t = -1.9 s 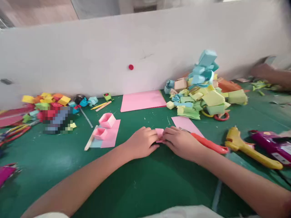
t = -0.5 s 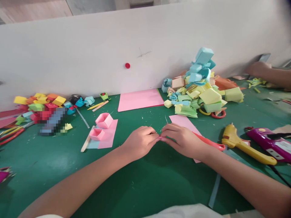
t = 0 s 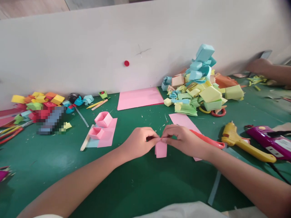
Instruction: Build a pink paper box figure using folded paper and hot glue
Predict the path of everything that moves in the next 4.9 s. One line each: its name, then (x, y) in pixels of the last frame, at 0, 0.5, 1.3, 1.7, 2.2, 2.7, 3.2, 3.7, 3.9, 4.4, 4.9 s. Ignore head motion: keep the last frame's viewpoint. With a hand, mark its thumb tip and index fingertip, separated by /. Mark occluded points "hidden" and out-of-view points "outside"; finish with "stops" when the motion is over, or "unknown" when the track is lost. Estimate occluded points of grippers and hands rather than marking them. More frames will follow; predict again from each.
small folded pink paper: (161, 148) (159, 147) (161, 148) (160, 149) (162, 150) (161, 144) (158, 139) (159, 140) (159, 140) stops
left hand: (159, 138)/(159, 144) (157, 139)/(156, 142) (158, 142)/(154, 147) (158, 141)/(157, 142) (160, 145)/(158, 145) (160, 142)/(160, 142) (159, 140)/(158, 142) (160, 142)/(160, 144) (160, 141)/(159, 142) (158, 143)/(159, 142) (159, 138)/(158, 139)
right hand: (161, 138)/(166, 145) (161, 140)/(161, 141) (165, 141)/(167, 147) (165, 144)/(165, 149) (163, 144)/(162, 145) (163, 140)/(163, 142) (162, 140)/(162, 141) (160, 142)/(161, 142) (161, 142)/(162, 142) (164, 145)/(162, 143) (162, 140)/(161, 139)

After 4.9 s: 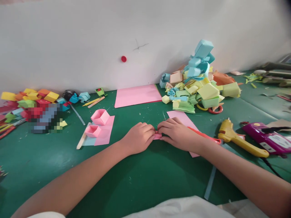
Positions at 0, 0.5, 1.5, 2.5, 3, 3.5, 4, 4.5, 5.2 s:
small folded pink paper: (157, 136) (158, 137) (158, 142) (160, 140) (160, 140) (159, 142) (160, 142) (158, 142) (158, 139)
left hand: (156, 135)/(155, 137) (159, 139)/(158, 136) (158, 138)/(158, 139) (156, 139)/(155, 141) (156, 147)/(156, 144) (155, 142)/(158, 143) (159, 142)/(160, 144) (156, 142)/(157, 142) (156, 138)/(154, 141)
right hand: (160, 137)/(159, 136) (161, 134)/(160, 137) (160, 138)/(160, 141) (160, 136)/(165, 139) (164, 139)/(165, 142) (162, 140)/(162, 142) (161, 142)/(164, 142) (162, 140)/(164, 144) (162, 137)/(161, 141)

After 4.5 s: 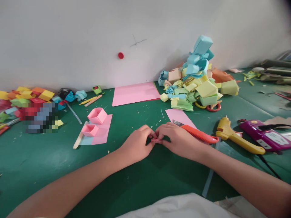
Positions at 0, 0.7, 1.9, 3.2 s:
small folded pink paper: (156, 140) (156, 138) (155, 136) (155, 131)
left hand: (154, 140)/(155, 140) (154, 137)/(152, 140) (153, 135)/(154, 136) (155, 132)/(150, 134)
right hand: (160, 139)/(161, 143) (160, 135)/(159, 140) (155, 134)/(158, 137) (158, 132)/(158, 134)

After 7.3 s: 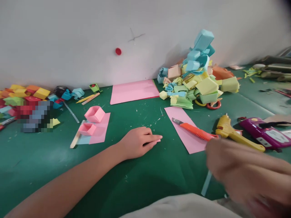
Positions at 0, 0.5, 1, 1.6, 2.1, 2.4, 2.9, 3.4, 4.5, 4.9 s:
small folded pink paper: (158, 140) (157, 137) (156, 136) (154, 134) (152, 133) stops
yellow hot glue gun: (230, 130) (232, 130) (252, 104) (188, 115) (183, 124) (185, 125) (182, 127) (182, 129) (179, 135) (178, 137)
left hand: (156, 141)/(162, 138) (155, 138)/(160, 135) (154, 136)/(159, 134) (153, 136)/(157, 133) (153, 134)/(154, 130) (154, 136)/(152, 135) (156, 134)/(154, 131) (157, 135)/(156, 130) (156, 136)/(153, 134) (156, 133)/(147, 134)

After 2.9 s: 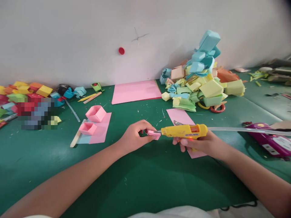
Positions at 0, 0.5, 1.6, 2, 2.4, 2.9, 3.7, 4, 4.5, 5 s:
yellow hot glue gun: (186, 132) (185, 134) (183, 141) (182, 143) (179, 146) (178, 147) stops
left hand: (158, 137)/(156, 134) (159, 138)/(158, 133) (158, 139)/(155, 137) (157, 135)/(148, 137) stops
right hand: (179, 141)/(176, 142) (178, 142)/(176, 143) (175, 144)/(174, 140) (174, 147)/(174, 143) (172, 150)/(170, 143) (174, 151)/(170, 144) (173, 149)/(169, 144) (173, 148)/(170, 143) stops

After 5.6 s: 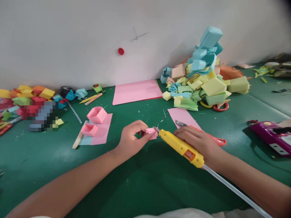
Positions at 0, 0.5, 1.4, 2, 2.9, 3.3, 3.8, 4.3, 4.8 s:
yellow hot glue gun: (182, 148) (191, 144) (188, 143) (190, 143) stops
left hand: (155, 131)/(150, 137) (157, 133)/(154, 135) (158, 136)/(160, 134) stops
right hand: (178, 148)/(173, 143) (179, 148)/(179, 142) (179, 151)/(186, 152) (179, 149)/(188, 150) (180, 151)/(181, 147) (180, 151)/(185, 151) (180, 151)/(185, 152) (179, 148)/(191, 152) (180, 149)/(194, 152)

